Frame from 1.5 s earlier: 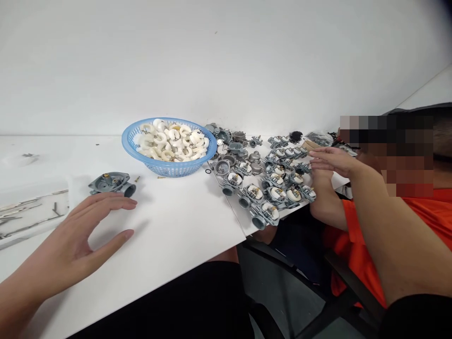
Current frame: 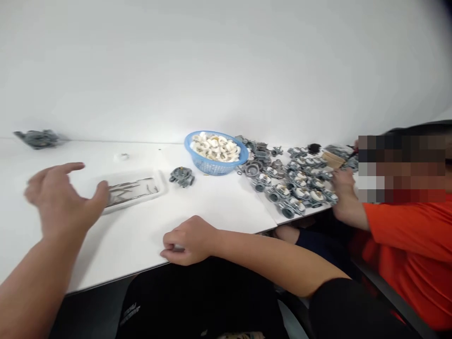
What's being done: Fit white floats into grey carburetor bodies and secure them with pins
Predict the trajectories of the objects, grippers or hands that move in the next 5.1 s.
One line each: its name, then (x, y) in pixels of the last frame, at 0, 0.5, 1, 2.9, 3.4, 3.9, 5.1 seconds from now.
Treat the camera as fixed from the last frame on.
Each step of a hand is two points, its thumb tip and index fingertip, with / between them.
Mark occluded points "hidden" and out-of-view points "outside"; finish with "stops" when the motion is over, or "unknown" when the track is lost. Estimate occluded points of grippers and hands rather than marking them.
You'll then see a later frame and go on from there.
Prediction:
grey carburetor body: (182, 176) (182, 176) (182, 176) (181, 184) (182, 185) (183, 185) (181, 189)
white plastic float: hidden (28, 179) hidden hidden hidden (63, 167) (193, 179)
left hand: (105, 184)/(81, 169) (121, 190)/(110, 191) (57, 182)/(44, 182) unknown
right hand: (161, 257)/(174, 251) (155, 230)/(158, 227) (166, 219)/(168, 217) (172, 193)/(183, 181) (174, 194)/(187, 181) (176, 194)/(187, 178) (189, 178)/(188, 174)

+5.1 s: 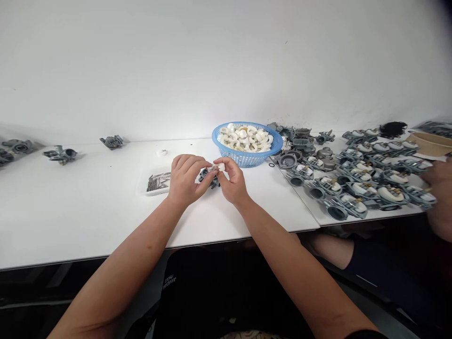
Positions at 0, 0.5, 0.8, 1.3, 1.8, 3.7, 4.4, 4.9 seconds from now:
white plastic float: (218, 168) (217, 169) (217, 170) (218, 171) (219, 174) (144, 164) stops
white plastic float: hidden hidden hidden hidden hidden hidden (235, 140) (214, 163)
left hand: (214, 170)/(212, 167) (217, 176)/(214, 168) (217, 186)/(218, 172) (215, 182)/(219, 177) (215, 185)/(218, 182) (140, 157)/(137, 162) (149, 150)/(149, 147) (223, 185)/(207, 158)
right hand: (215, 168)/(215, 164) (211, 171)/(212, 164) (215, 170)/(216, 165) (214, 170)/(216, 167) (216, 175)/(218, 171) (243, 153)/(245, 148) (231, 146)/(230, 140) (222, 166)/(218, 160)

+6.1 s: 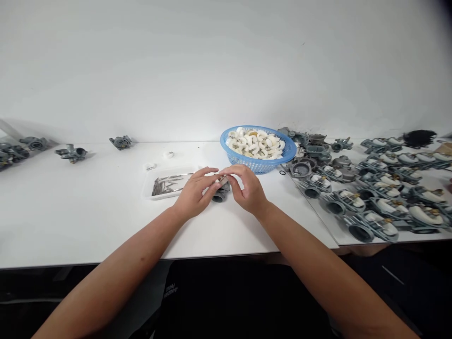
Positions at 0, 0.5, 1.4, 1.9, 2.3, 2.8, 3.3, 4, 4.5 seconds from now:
left hand: (219, 184)/(226, 179) (220, 181)/(220, 181) (214, 178)/(213, 176) (223, 197)/(222, 176) (225, 197)/(223, 176) (224, 193)/(220, 177) (222, 188)/(219, 177) (224, 191)/(221, 181) (225, 193)/(222, 182)
right hand: (231, 178)/(223, 174) (219, 189)/(217, 169) (229, 175)/(219, 172) (226, 184)/(223, 182) (224, 193)/(223, 175) (227, 188)/(225, 185) (224, 190)/(223, 179) (225, 195)/(226, 175) (224, 195)/(231, 180)

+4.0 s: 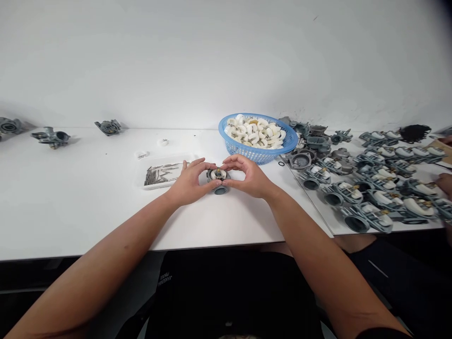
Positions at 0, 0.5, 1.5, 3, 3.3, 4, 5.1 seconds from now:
thin metal pin: hidden hidden hidden hidden hidden (231, 162) (235, 175)
left hand: (222, 182)/(218, 171) (222, 184)/(220, 172) (219, 179)/(221, 162) unknown
right hand: (223, 185)/(224, 165) (222, 185)/(229, 170) (168, 171)/(164, 169) (172, 176)/(173, 174) unknown

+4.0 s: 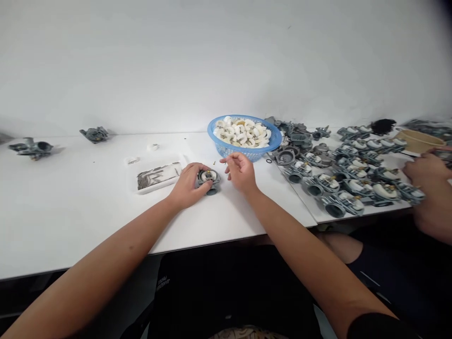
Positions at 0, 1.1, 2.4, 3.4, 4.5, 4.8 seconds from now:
grey carburetor body: (208, 181) (215, 182) stops
thin metal pin: (221, 163) (226, 175) (225, 179) (226, 183) stops
left hand: (210, 181)/(209, 173) (213, 179)/(210, 174) (220, 183)/(214, 174) stops
right hand: (229, 157)/(229, 160) (229, 172)/(230, 175) (229, 180)/(222, 181) (226, 183)/(227, 178) stops

